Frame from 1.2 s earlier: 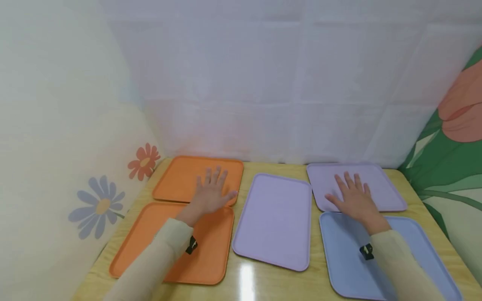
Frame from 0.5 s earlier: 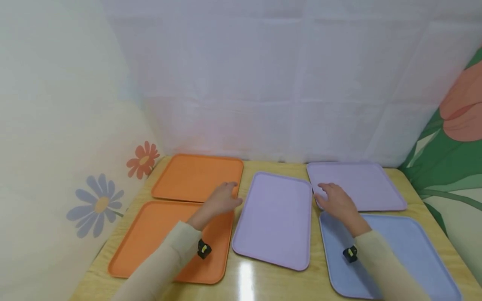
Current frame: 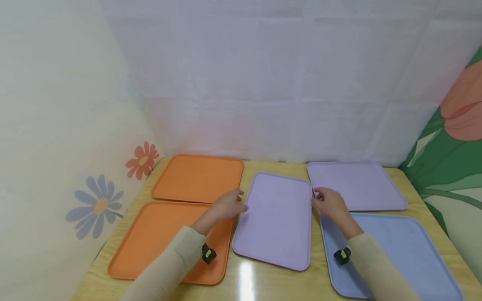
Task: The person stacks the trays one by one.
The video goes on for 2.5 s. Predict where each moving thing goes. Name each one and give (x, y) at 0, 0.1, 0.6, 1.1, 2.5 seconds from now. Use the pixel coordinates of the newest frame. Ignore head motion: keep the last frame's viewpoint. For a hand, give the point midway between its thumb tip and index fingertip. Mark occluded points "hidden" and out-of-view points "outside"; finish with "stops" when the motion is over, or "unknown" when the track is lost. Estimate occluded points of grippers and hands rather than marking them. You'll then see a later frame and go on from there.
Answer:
left hand: (231, 200) (232, 201) (231, 210) stops
right hand: (297, 194) (296, 194) (292, 203) (291, 194) (345, 198)

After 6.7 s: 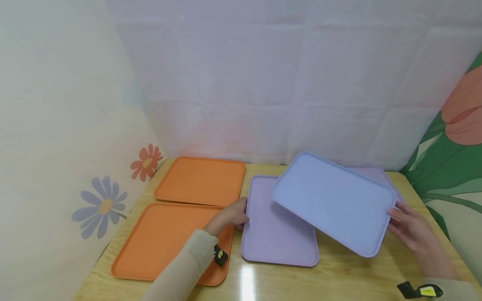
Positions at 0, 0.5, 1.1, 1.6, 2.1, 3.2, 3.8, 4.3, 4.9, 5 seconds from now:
blue tray: (335, 201) (316, 196) (304, 191) (298, 190) (292, 188) (289, 211) (287, 215) (284, 214) stops
left hand: (234, 211) (233, 210) (237, 194) (240, 181) (237, 180) (236, 188) stops
right hand: (371, 204) (349, 204) (332, 208) (325, 210) (317, 210) (306, 196) (305, 199) (301, 200) stops

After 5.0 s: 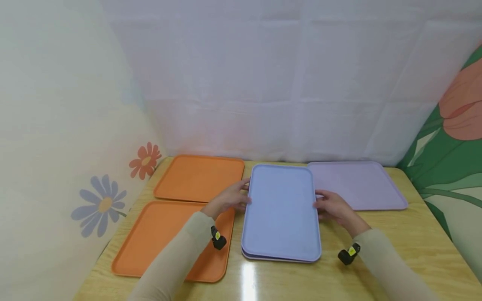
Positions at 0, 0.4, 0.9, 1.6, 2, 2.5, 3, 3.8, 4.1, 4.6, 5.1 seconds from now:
orange tray: (176, 239) (176, 239) (176, 239) (176, 239) (176, 239) (176, 239) (176, 239) (176, 239) (176, 239) (180, 243) (183, 248)
left hand: (237, 189) (236, 191) (233, 195) (234, 201) (234, 200) (227, 200) (195, 198) (151, 195) (145, 198) unknown
right hand: (297, 197) (296, 199) (294, 201) (296, 200) (296, 201) (296, 211) (297, 216) stops

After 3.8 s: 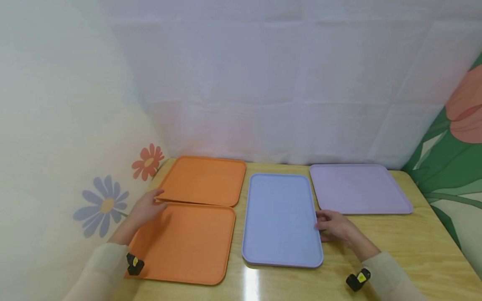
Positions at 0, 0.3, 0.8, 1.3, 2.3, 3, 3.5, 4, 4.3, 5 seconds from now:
orange tray: (180, 241) (180, 241) (182, 245) (184, 249) (178, 231) (189, 199) (213, 191) (243, 190) (256, 192) (265, 193)

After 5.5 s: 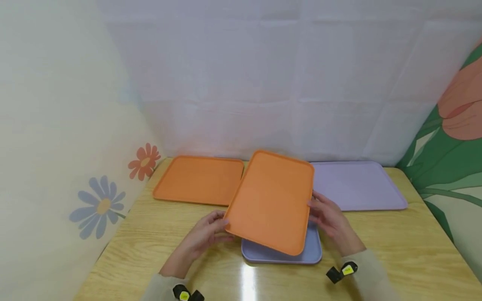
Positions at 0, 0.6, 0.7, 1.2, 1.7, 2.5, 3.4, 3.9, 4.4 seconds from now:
orange tray: (272, 201) (278, 214) stops
left hand: (215, 216) (223, 201) (225, 202) (228, 202) (230, 200) (233, 199) (231, 202) (208, 191) (170, 180)
right hand: (293, 196) (297, 199) (297, 200) (296, 200) (294, 199) (295, 201) (295, 204) (296, 209) (296, 211)

